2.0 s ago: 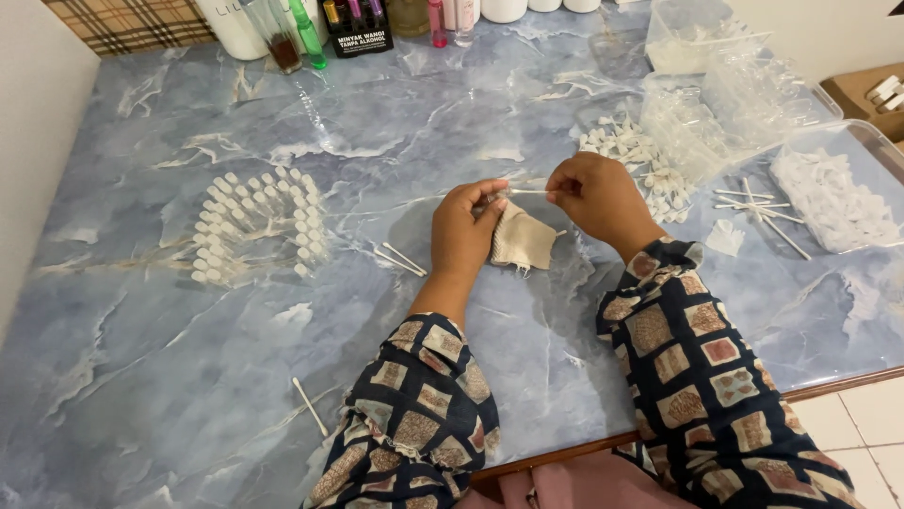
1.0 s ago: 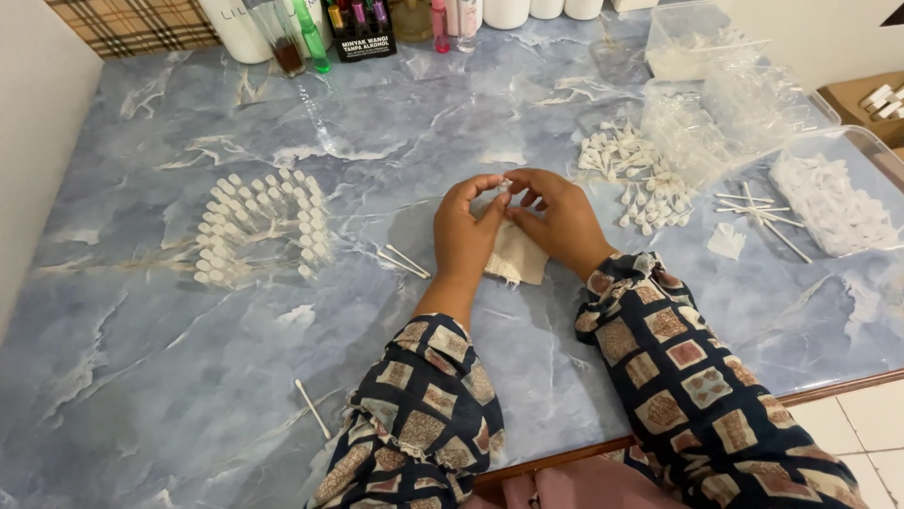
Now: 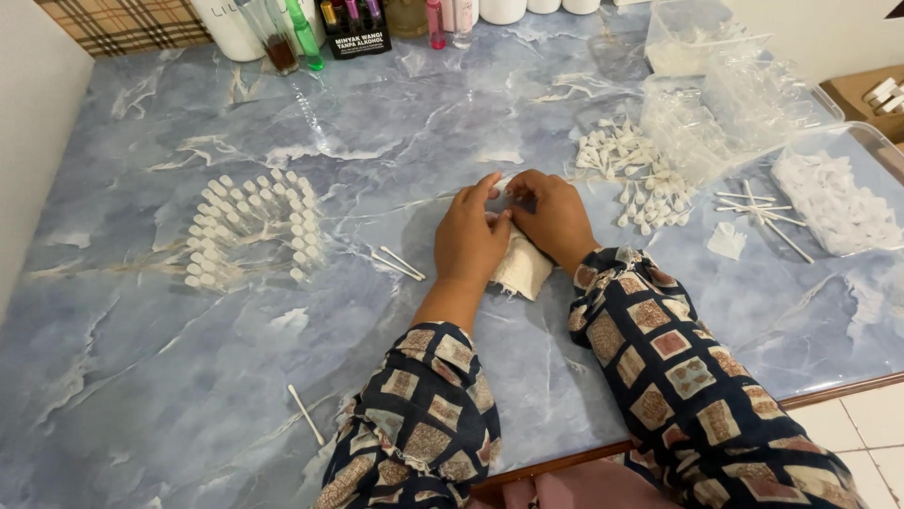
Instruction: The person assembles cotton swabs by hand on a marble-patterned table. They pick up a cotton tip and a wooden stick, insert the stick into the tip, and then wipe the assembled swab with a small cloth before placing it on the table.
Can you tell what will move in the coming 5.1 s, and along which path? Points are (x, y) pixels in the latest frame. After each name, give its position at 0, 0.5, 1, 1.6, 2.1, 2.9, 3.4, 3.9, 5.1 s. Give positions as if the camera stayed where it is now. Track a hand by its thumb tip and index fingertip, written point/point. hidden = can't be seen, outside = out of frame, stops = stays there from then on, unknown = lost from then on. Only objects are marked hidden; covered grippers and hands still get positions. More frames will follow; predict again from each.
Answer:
white plastic tip with thin stem: hidden hidden hidden hidden (617, 148) (511, 194) (507, 189) (514, 185) (511, 179)
left hand: (506, 217)/(498, 176) (500, 212)/(492, 171) (614, 194)/(624, 161) (646, 144)/(631, 163) (614, 158)/(612, 154) (506, 206)/(506, 189) (504, 193)/(502, 171) (516, 204)/(514, 188) (504, 195)/(503, 180)
right hand: (511, 210)/(511, 192) (510, 211)/(510, 182) (660, 140)/(654, 128) (645, 161)/(635, 157) (623, 155)/(620, 148) (523, 197)/(522, 191) (520, 200)/(515, 193) (521, 184)/(518, 176) (527, 179)/(522, 178)

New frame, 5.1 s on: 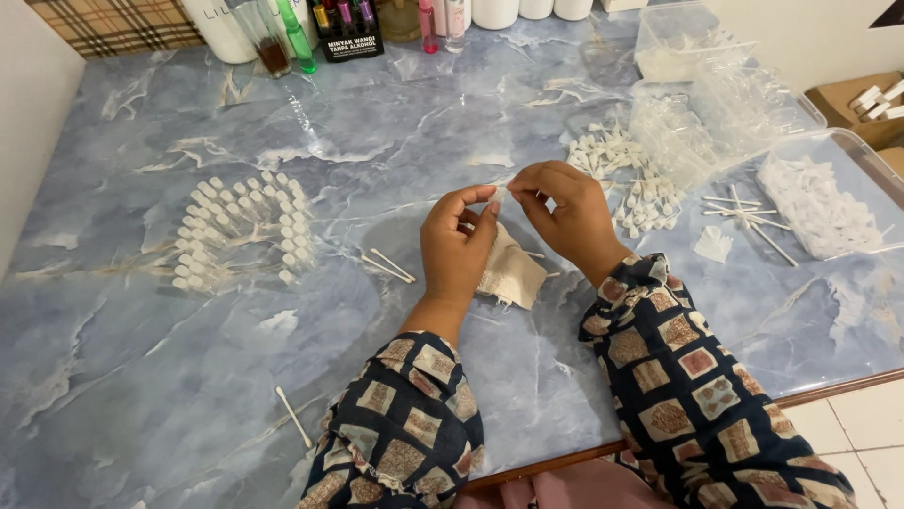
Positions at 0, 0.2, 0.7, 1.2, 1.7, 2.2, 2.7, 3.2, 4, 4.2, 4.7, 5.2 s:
white cotton swab: (533, 254) (533, 254) (533, 254) (533, 254) (533, 254) (524, 246) (517, 240) (515, 224) (499, 194) (501, 201) (501, 197) (509, 204)
white plastic tip with thin stem: (501, 189) (500, 197) (507, 201) (510, 196) (489, 192) (476, 190) (461, 187) (442, 183) (469, 188) (473, 192) (475, 192) (467, 191)
left hand: (495, 205)/(493, 190) (501, 208)/(498, 192) (509, 208)/(504, 198) (512, 209)/(510, 198) (488, 202)/(490, 187) (481, 200)/(481, 189) (468, 194)/(468, 181) (450, 189)/(448, 178) (475, 190)/(473, 192) (479, 192)/(478, 189) (479, 193)/(481, 187) (473, 191)/(474, 184)
right hand: (518, 189)/(513, 189) (513, 193)/(510, 195) (513, 194)/(511, 191) (517, 189)/(516, 185) (524, 206)/(517, 200) (513, 249)/(520, 244) (528, 233)/(540, 235) (529, 232)/(522, 222) (504, 199)/(502, 193) (505, 202)/(507, 198) (509, 199)/(511, 197) (515, 204)/(520, 205)

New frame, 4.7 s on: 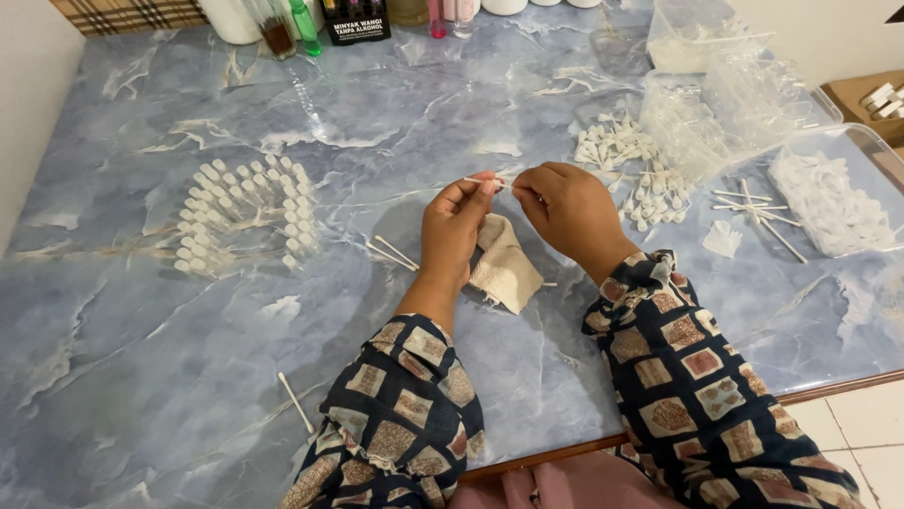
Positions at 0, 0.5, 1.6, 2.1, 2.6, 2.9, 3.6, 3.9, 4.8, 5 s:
small beige cloth: (504, 267) (504, 267) (503, 260) (521, 220) (506, 214) (513, 213) (518, 210) (515, 211) (525, 228) (507, 268)
white cotton swab: (511, 187) (519, 194) hidden hidden (540, 234) stops
white plastic tip with thin stem: (484, 181) (477, 180) (472, 173) (504, 175) hidden hidden hidden hidden (489, 178) (486, 179)
left hand: (489, 183)/(491, 176) (483, 180)/(484, 173) (474, 182)/(479, 166) (505, 190)/(498, 181) (506, 186)/(500, 173) (515, 199)/(509, 179) (516, 206)/(510, 183) (515, 204)/(512, 182) (491, 188)/(488, 167) (488, 186)/(484, 170)
right hand: (519, 189)/(521, 187) (525, 195)/(530, 195) (506, 219)/(500, 211) (526, 182)/(518, 170) (511, 196)/(516, 177) (519, 182)/(527, 177) (523, 178)/(533, 176) (521, 181)/(530, 178) (524, 199)/(526, 194) (498, 253)/(497, 236)

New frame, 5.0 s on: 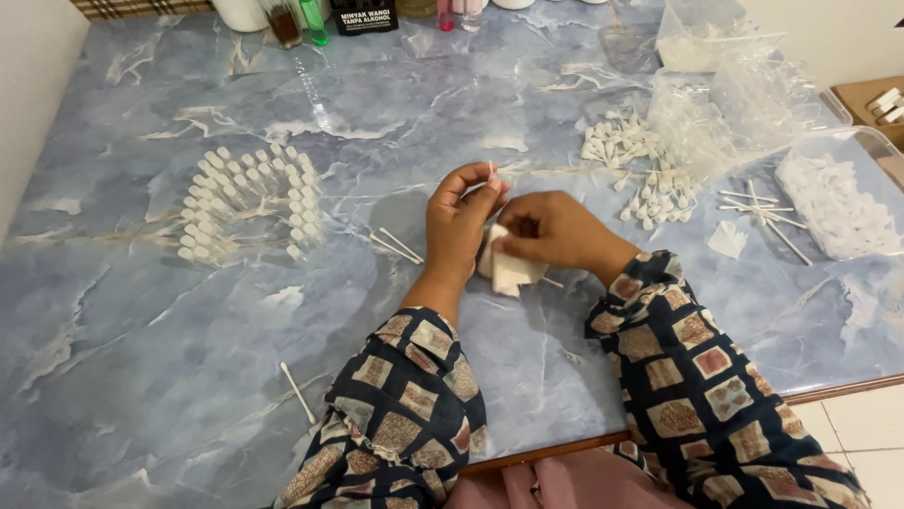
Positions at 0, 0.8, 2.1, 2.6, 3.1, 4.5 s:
small clear vial: hidden (494, 194) (514, 185) (520, 186) (505, 176) (530, 176)
white plastic tip with thin stem: (493, 173) (518, 178) (516, 173) (522, 175) (520, 168) (531, 160)
left hand: (495, 180)/(491, 163) (520, 189)/(513, 178) (519, 192)/(519, 179) (528, 199)/(528, 178) (510, 186)/(498, 160) (524, 182)/(532, 180)
right hand: (503, 247)/(503, 230) (523, 174)/(527, 168) (524, 210)/(513, 162) (525, 204)/(518, 165) (526, 192)/(525, 160) (523, 188)/(529, 150)

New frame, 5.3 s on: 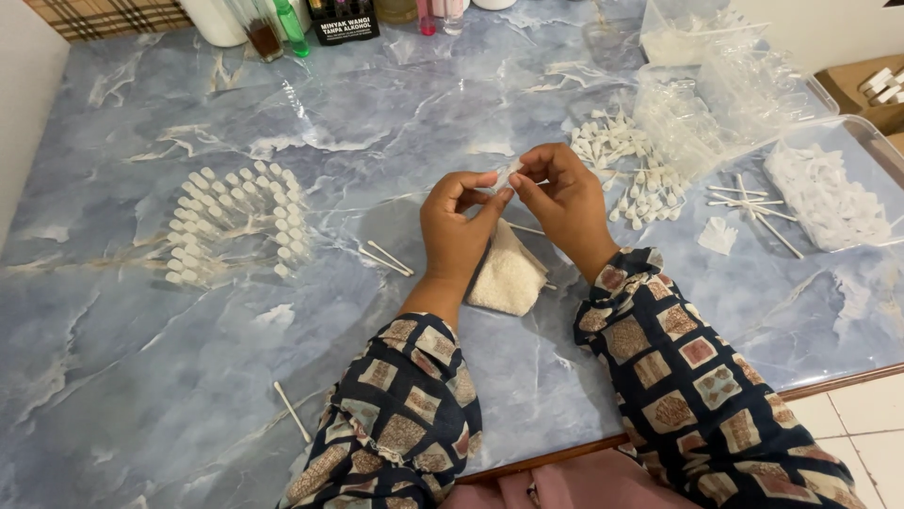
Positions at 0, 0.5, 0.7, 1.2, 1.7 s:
small clear vial: (500, 181) (504, 190) (503, 193) (506, 200) (502, 194)
white plastic tip with thin stem: (513, 167) (516, 175) (515, 185) (510, 187) (506, 180)
left hand: (513, 191)/(494, 177) (521, 190)/(508, 179) (513, 203)/(505, 180) (507, 212)/(506, 188) (506, 203)/(502, 175)
right hand: (518, 178)/(527, 161) (509, 188)/(517, 151) (508, 195)/(508, 161) stops

